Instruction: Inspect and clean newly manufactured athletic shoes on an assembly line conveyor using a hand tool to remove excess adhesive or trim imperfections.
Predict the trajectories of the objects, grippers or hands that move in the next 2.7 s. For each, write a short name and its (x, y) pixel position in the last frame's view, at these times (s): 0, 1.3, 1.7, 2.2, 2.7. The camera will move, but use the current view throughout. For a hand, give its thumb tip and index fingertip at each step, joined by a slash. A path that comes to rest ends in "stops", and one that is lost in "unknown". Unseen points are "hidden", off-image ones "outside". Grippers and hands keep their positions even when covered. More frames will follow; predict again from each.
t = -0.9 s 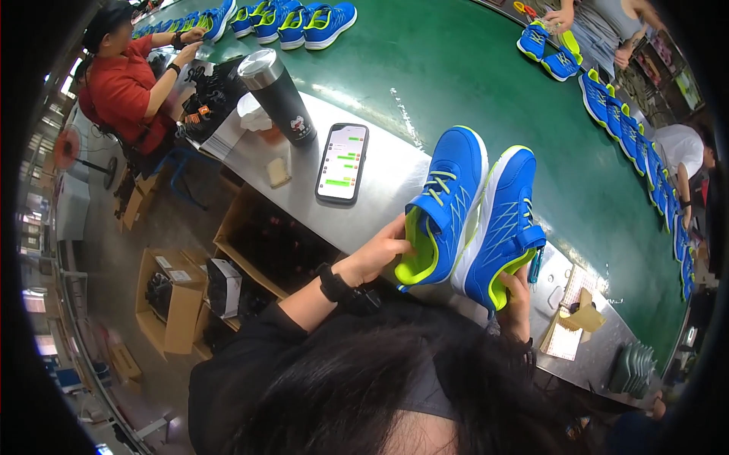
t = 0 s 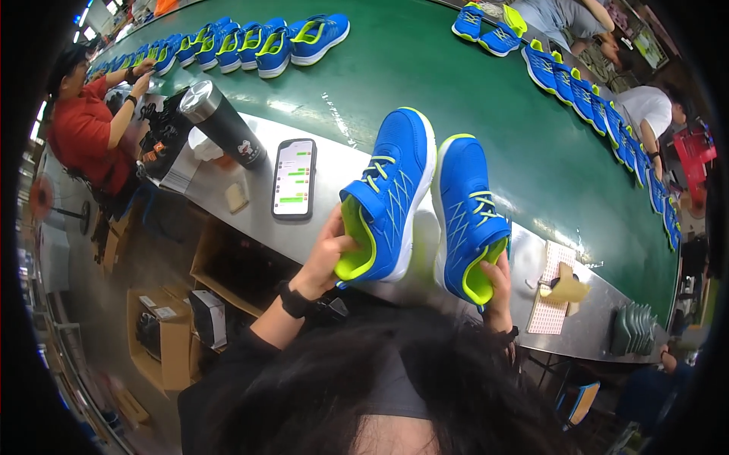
blue sneaker with lime lining: (387, 196) (411, 215) (403, 218) (390, 195) (297, 46)
blue sneaker with lime lining: (469, 218) (462, 224) (454, 233) (446, 183) (339, 45)
left hand: (356, 249)/(365, 201) (381, 235)/(386, 214) (357, 246)/(356, 226) (353, 243)/(354, 245) (358, 249)/(359, 253)
right hand: (482, 263)/(482, 230) (488, 253)/(477, 233) (463, 277)/(482, 247) (409, 246)/(420, 217) (328, 121)/(332, 74)

